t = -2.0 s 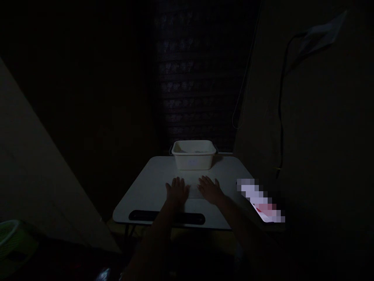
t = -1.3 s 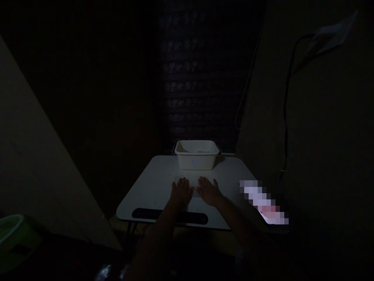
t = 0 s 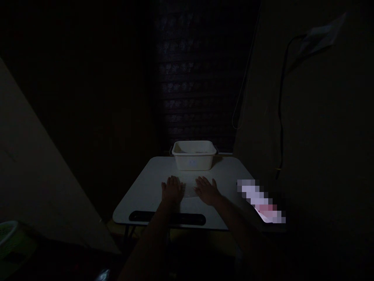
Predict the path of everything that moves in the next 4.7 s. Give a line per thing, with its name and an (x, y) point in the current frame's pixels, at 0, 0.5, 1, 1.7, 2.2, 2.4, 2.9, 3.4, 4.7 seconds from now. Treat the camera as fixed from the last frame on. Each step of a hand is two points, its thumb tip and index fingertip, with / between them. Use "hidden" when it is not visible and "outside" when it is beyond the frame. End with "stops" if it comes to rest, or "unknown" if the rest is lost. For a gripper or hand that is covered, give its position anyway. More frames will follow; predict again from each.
left hand: (183, 186)/(178, 179) (192, 187)/(187, 179) (196, 190)/(193, 182) (189, 189)/(184, 181) (193, 187)/(190, 179) (194, 188)/(191, 180) (188, 187)/(182, 179) (194, 186)/(190, 179) (193, 188)/(190, 180)

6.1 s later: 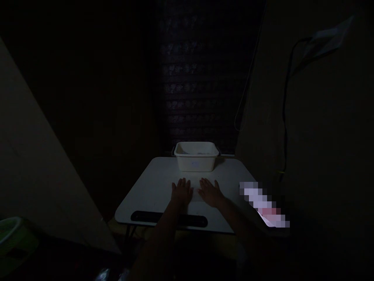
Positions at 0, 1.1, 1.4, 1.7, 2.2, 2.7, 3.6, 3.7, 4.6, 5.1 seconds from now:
left hand: (192, 189)/(189, 181) (197, 190)/(195, 183) (190, 191)/(188, 182) (182, 190)/(180, 184) (194, 188)/(192, 182) (191, 190)/(189, 186) (194, 190)/(192, 183) (193, 190)/(192, 184) (192, 186)/(189, 180) (193, 184)/(191, 180)
right hand: (197, 190)/(198, 182) (200, 188)/(201, 180) (206, 188)/(207, 180) (211, 187)/(212, 180) (197, 188)/(199, 180) (203, 189)/(206, 180) (201, 189)/(205, 180) (202, 189)/(206, 181) (202, 186)/(211, 180) (200, 189)/(201, 181)

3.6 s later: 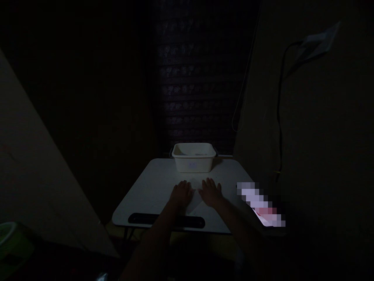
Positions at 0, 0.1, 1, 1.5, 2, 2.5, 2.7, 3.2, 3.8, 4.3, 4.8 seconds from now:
left hand: (192, 191)/(190, 184) (191, 191)/(190, 185) (190, 187)/(187, 182) (191, 185)/(189, 181) (197, 195)/(198, 186) (193, 195)/(191, 186) (186, 193)/(185, 186) (193, 191)/(192, 182) (195, 193)/(194, 185) (187, 189)/(184, 187) (193, 192)/(191, 184)
right hand: (199, 189)/(203, 181) (200, 190)/(204, 182) (200, 187)/(209, 181) (198, 190)/(199, 182) (201, 192)/(201, 185) (200, 193)/(201, 184) (201, 190)/(201, 182) (197, 191)/(198, 183) (199, 197)/(198, 187) (201, 191)/(200, 183) (194, 194)/(193, 186)

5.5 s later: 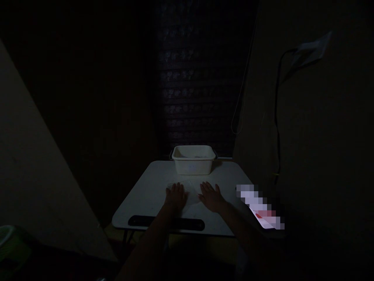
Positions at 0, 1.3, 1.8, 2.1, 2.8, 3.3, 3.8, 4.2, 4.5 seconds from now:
left hand: (187, 194)/(184, 187) (183, 195)/(182, 190) (195, 193)/(194, 186) (195, 194)/(192, 185) (183, 193)/(183, 186) (187, 188)/(184, 190) (188, 193)/(187, 194) (182, 192)/(179, 193) (184, 190)/(180, 192)
right hand: (199, 195)/(200, 186) (205, 197)/(206, 184) (203, 189)/(203, 181) (199, 193)/(200, 184) (209, 196)/(210, 186) (207, 191)/(208, 184) (205, 194)/(206, 187) unknown

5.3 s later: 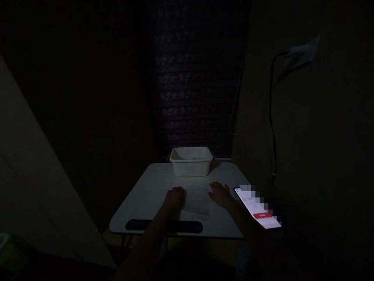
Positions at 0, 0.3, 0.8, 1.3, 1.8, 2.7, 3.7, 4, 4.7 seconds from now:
left hand: (185, 196)/(184, 196) (185, 200)/(188, 192) (190, 199)/(189, 193) (197, 198)/(193, 189) (187, 191)/(181, 190) (182, 191)/(179, 194) (185, 196)/(183, 187) (182, 195)/(181, 186) (192, 197)/(188, 188)
right hand: (210, 193)/(209, 185) (210, 193)/(209, 186) (204, 190)/(203, 181) (200, 197)/(201, 188) (206, 193)/(208, 185) (209, 192)/(209, 186) (202, 196)/(202, 188) (206, 191)/(208, 184) (204, 190)/(205, 182)

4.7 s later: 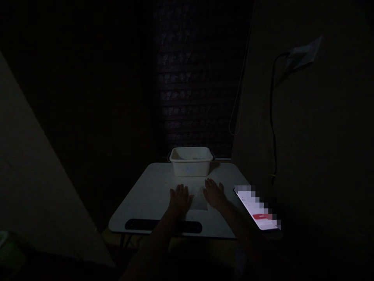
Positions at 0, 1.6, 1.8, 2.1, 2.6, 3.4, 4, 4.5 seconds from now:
clear plastic bag: (196, 197) (193, 189) (188, 186) (190, 200) (188, 203) (189, 198) (189, 193) (192, 197)
left hand: (192, 197)/(188, 188) (186, 189)/(187, 191) (178, 181)/(181, 182) (182, 188)/(182, 191) (181, 193)/(181, 195) (180, 194)/(183, 191) (179, 193)/(181, 191) (178, 196)/(182, 193)

